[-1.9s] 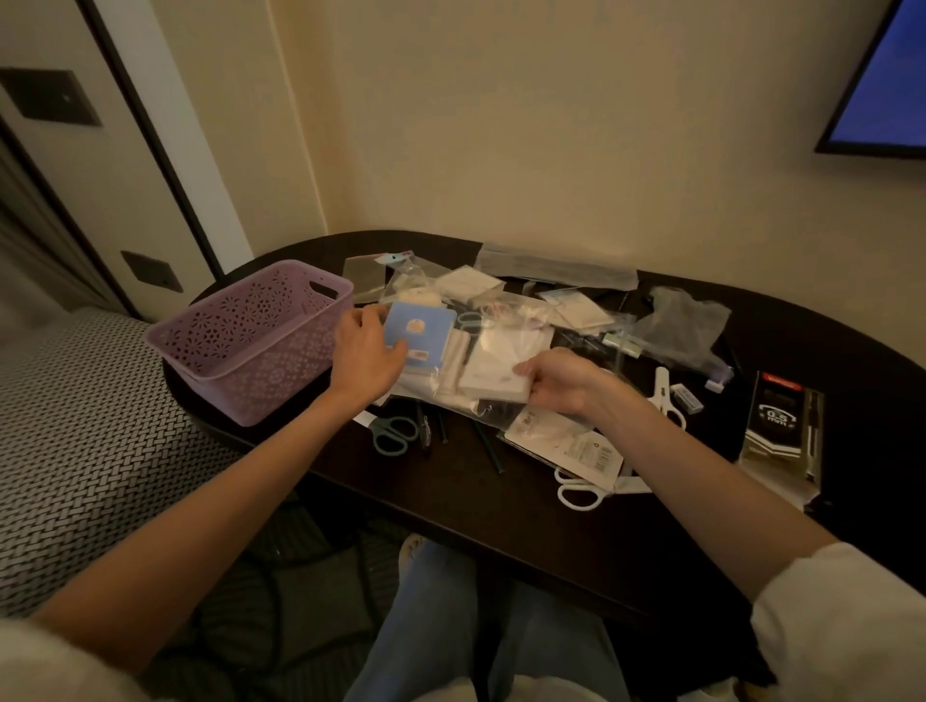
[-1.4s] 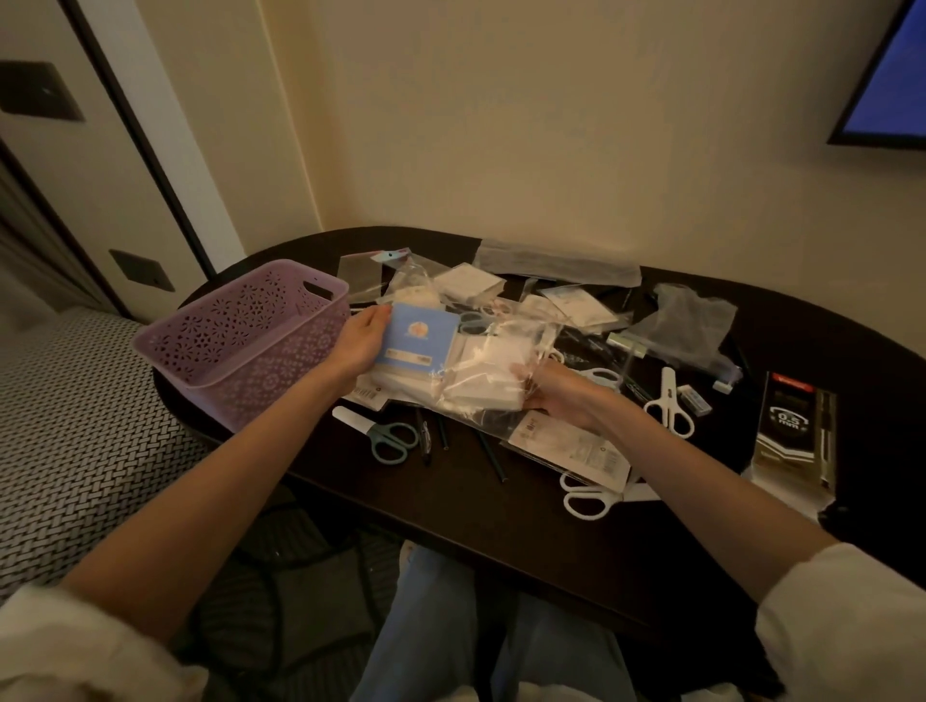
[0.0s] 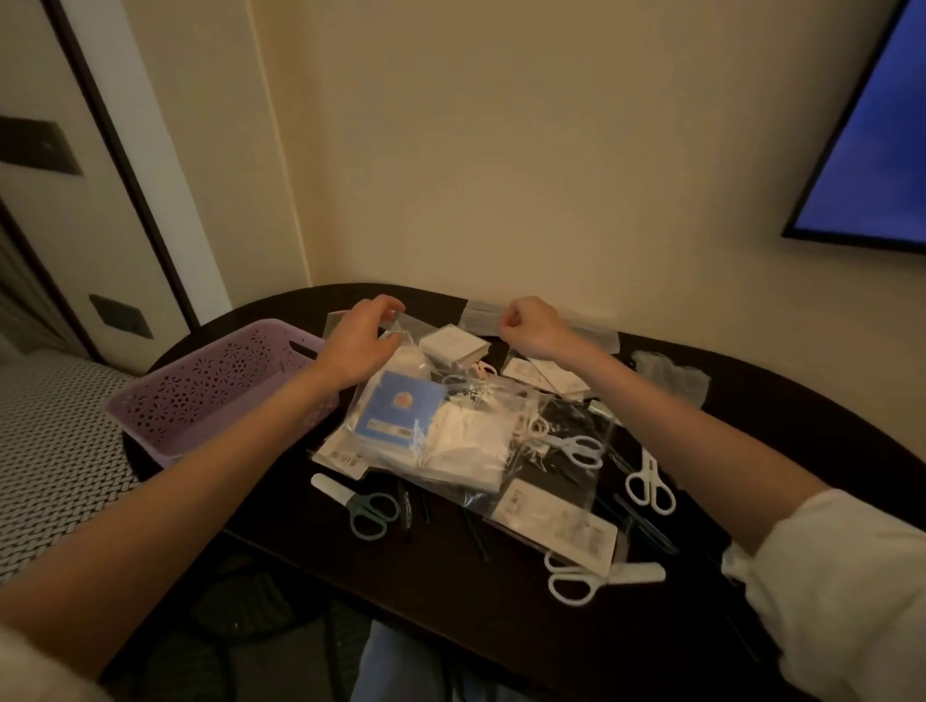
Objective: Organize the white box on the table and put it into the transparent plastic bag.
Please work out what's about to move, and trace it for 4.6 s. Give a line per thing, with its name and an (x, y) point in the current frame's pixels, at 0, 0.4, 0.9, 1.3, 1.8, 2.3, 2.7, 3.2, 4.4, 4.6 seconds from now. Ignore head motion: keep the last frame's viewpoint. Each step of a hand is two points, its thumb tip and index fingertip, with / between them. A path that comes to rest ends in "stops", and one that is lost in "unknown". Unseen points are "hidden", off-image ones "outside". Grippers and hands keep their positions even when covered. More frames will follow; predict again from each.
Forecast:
white box with grey edges: (453, 344) (442, 339) (446, 334) (480, 301) (493, 305) (513, 283) (614, 290) (788, 361) (670, 431) (630, 457)
white box with pale blue edge: (407, 363) (407, 363) (407, 363) (403, 362) (404, 362) (387, 341) (486, 284) (680, 407) (712, 497) (712, 497)
left hand: (401, 332)/(400, 306) (398, 333)/(404, 325) (381, 311)/(385, 314) (397, 349)/(397, 356) (396, 382)/(401, 367) (387, 327)/(387, 310) (463, 261)/(449, 262) (634, 385)/(620, 375) (564, 408)/(529, 394) (535, 427)/(504, 425)
right hand: (507, 329)/(509, 336) (441, 351)/(452, 326) (434, 348)/(450, 319) (481, 287)/(469, 298) (488, 308)/(482, 308) (505, 288)/(505, 281) (608, 279)/(616, 279) (789, 340)/(798, 356) (670, 408)/(665, 409) (623, 428)/(612, 428)

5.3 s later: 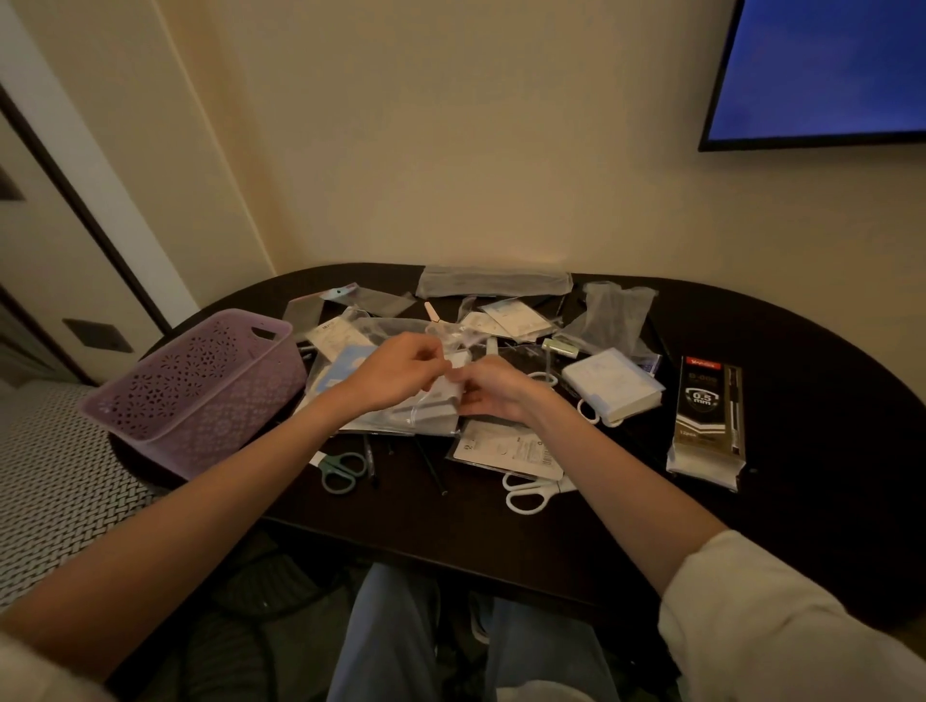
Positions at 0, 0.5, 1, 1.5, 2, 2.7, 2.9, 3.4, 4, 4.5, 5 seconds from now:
white box with grey edges: (438, 391) (427, 397) (442, 411) (442, 411) (442, 411) hidden hidden hidden hidden hidden hidden
white box with pale blue edge: (612, 385) (612, 385) (593, 378) (583, 351) (509, 390) (454, 380) (443, 376) (431, 379) (418, 383) stops
left hand: (448, 360)/(435, 379) (448, 360)/(439, 380) (457, 364)/(448, 383) (461, 363)/(450, 383) (455, 362)/(444, 380) (450, 363)/(440, 377) (450, 365)/(441, 379) (453, 375)/(442, 386) (494, 435)/(473, 423) (508, 454)/(474, 444) (468, 420)/(462, 444)
right hand: (445, 379)/(441, 379) (443, 389)/(447, 391) (583, 380)/(612, 354) (557, 345)/(595, 319) (516, 365)/(518, 367) (462, 378)/(460, 380) (447, 383)/(446, 381) (489, 380)/(483, 369) (542, 369)/(559, 350) (539, 361)/(535, 374) (506, 332)/(501, 338)

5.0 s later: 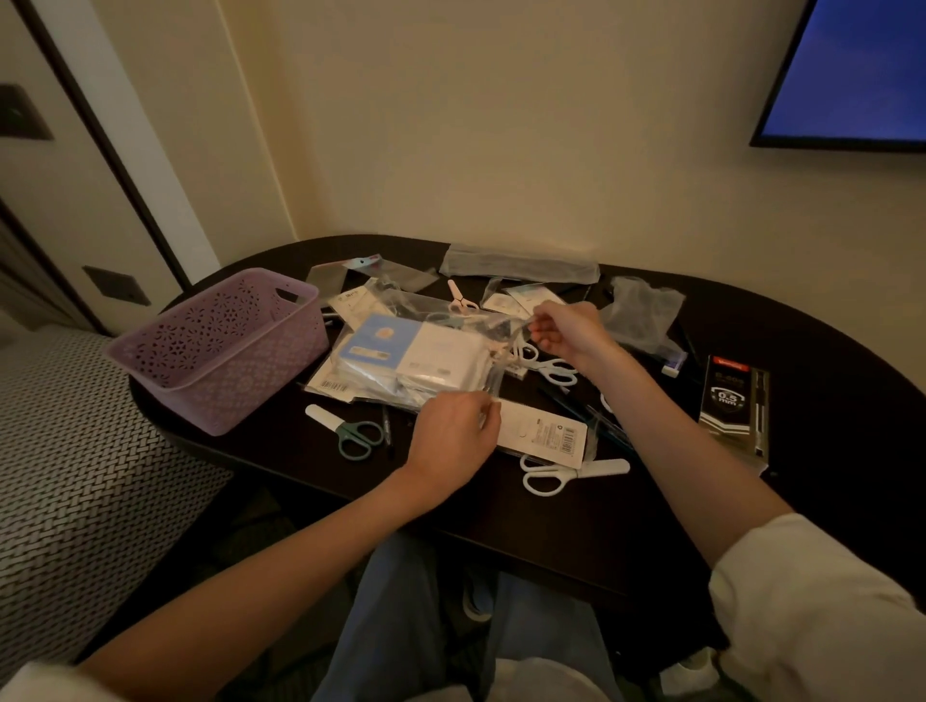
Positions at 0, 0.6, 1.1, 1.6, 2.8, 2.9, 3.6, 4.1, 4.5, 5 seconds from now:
transparent plastic bag of boxes: (422, 358) (412, 359) (407, 360) (414, 356) (410, 360) (408, 360) (404, 364) (398, 365) (398, 364) (405, 362)
left hand: (493, 398)/(484, 421) (448, 395)/(454, 400) (442, 407)/(446, 413) (462, 388)/(451, 410) (431, 384)/(435, 410) (427, 388)/(430, 410) (428, 396)/(395, 390) (428, 407)/(436, 381) (434, 399)/(431, 380) (438, 399)/(433, 387)
right hand: (535, 315)/(531, 320) (547, 304)/(538, 304) (515, 359)/(493, 343) (519, 360)/(506, 354) (476, 316)/(476, 334) (473, 319)/(473, 335) (471, 329)/(467, 317) (465, 368)/(453, 360) (462, 343)/(452, 334) (473, 329)/(510, 322)

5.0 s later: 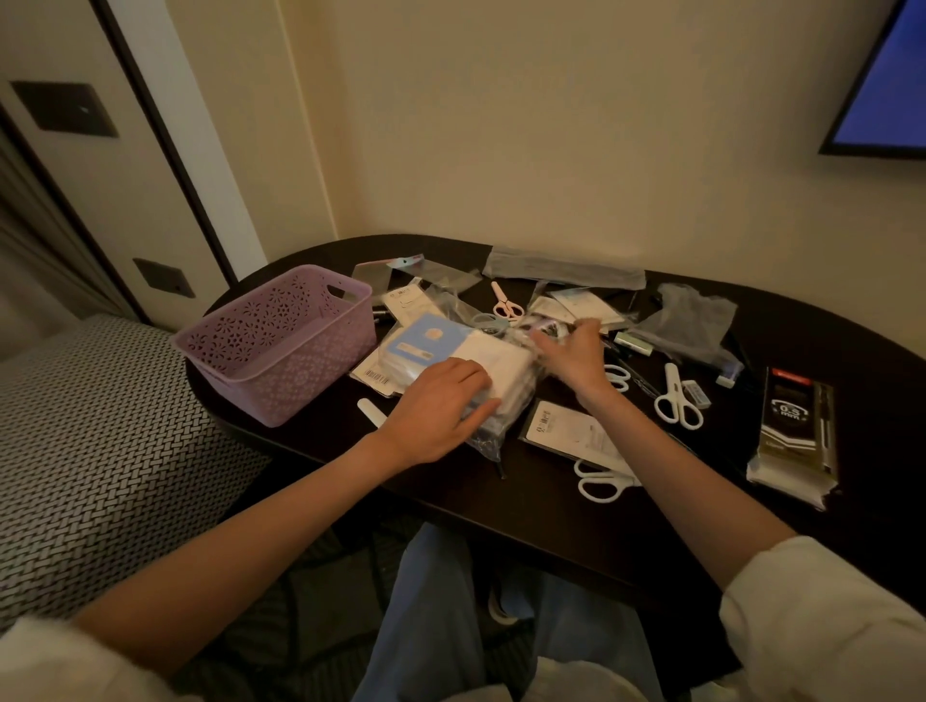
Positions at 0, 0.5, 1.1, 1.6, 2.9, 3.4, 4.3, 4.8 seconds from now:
transparent plastic bag of boxes: (460, 362) (458, 361) (460, 357) (453, 335) (287, 290) (292, 315) (290, 307) (280, 312)
white box with pale blue edge: (493, 360) (497, 358) (496, 353) (485, 341) (319, 285) (321, 304) hidden hidden
pink storage basket: (276, 343) (276, 343) (276, 343) (276, 343) (276, 343) (276, 343) (276, 343) (251, 349)
left hand: (499, 401)/(489, 388) (495, 388)/(493, 378) (487, 385)/(490, 362) (426, 268)/(347, 228) (274, 318)/(203, 275) (277, 331)/(243, 306) (308, 359)/(252, 317) (212, 322)/(195, 323)
right hand: (527, 332)/(562, 326) (510, 340)/(535, 342) (513, 317)/(530, 314) (504, 265)/(522, 264) (321, 231)/(341, 232) (320, 263)/(335, 260) (303, 266)/(309, 293) (275, 284)/(307, 277)

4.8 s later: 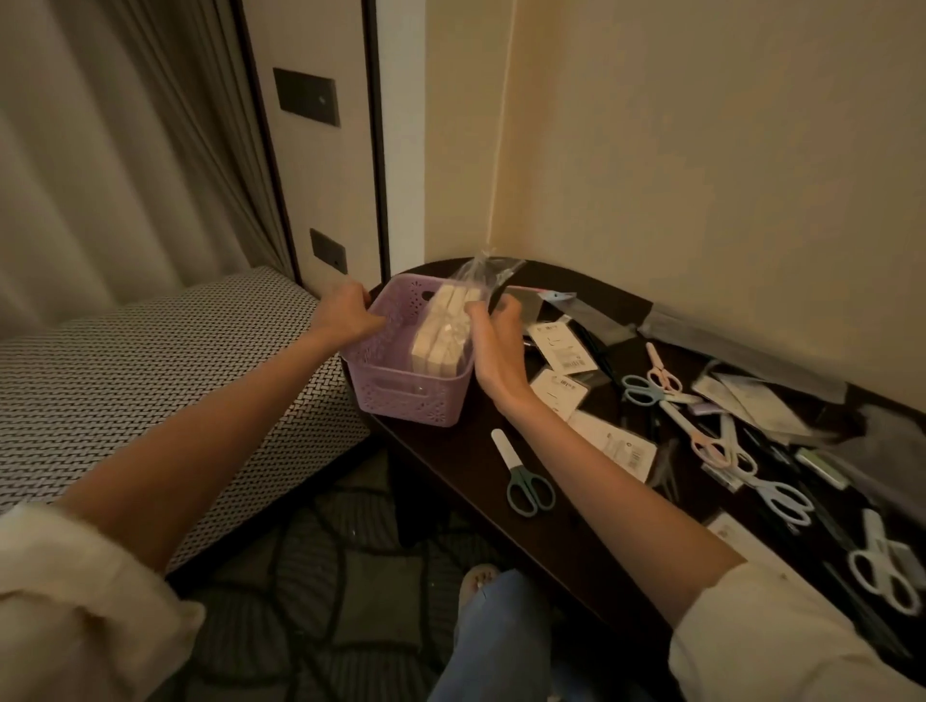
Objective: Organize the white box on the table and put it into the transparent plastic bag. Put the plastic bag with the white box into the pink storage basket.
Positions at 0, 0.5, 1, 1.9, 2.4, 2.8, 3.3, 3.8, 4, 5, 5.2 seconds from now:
transparent plastic bag of boxes: (449, 324) (440, 311) (440, 300) stops
pink storage basket: (412, 352) (411, 348) (426, 342) stops
green scissors with white blade cap: (521, 476) (521, 476) (521, 476) (524, 473) (575, 471) (679, 470) (649, 512) (664, 509) (677, 507) (730, 465) (723, 441)
clear sleeve with white barcode card: (554, 395) (554, 395) (554, 395) (554, 395) (554, 395) (552, 401) (575, 443) (602, 433) (611, 437) (670, 475) (659, 470)
left hand: (386, 316)/(370, 312) (365, 325)/(363, 346) (456, 339)/(460, 337) (532, 394)/(504, 409) (532, 440)/(504, 421) (540, 396)/(542, 397) (581, 428)/(583, 431) (585, 494)/(600, 462) (591, 475)/(601, 461) (683, 453)/(689, 447) (677, 428)/(678, 427)
right hand: (467, 303)/(488, 300) (433, 341)/(488, 325) (525, 357)/(537, 349) (506, 492)/(543, 464) (569, 469)/(578, 440) (666, 471)/(684, 444) (642, 505)/(649, 477) (654, 506)/(659, 483) (669, 507)/(674, 483) (715, 450)/(709, 444) (715, 417)/(693, 414)

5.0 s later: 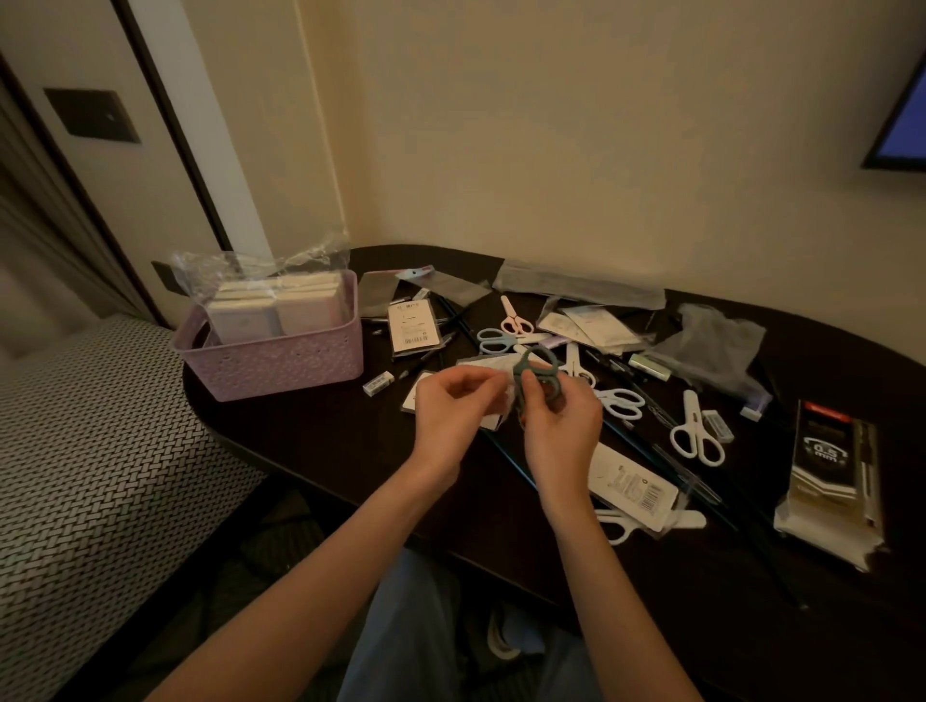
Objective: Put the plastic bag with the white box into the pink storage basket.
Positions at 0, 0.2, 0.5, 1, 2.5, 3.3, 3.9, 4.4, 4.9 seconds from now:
green scissors with white blade cap: (527, 379) (512, 361) (485, 337) (426, 333) (378, 336) hidden hidden hidden hidden
clear sleeve with white barcode card: (492, 405) (484, 405) (451, 407) (393, 410) (375, 411) (398, 400) (412, 391) (469, 429) (475, 432)
left hand: (501, 382)/(507, 375) (492, 361)/(495, 360) (453, 335)/(455, 335) (398, 321)/(403, 345) (364, 318)/(368, 355) (381, 319)/(388, 339) (387, 295)/(395, 307) (435, 353)/(438, 346) (457, 385)/(457, 370)
right hand: (527, 371)/(524, 367) (517, 341)/(502, 344) (499, 321)/(483, 328) (420, 323)/(409, 340) (365, 324)/(357, 336) (423, 334)/(413, 325) (426, 400)/(422, 387) (477, 424)/(471, 421) (480, 423)/(475, 411)

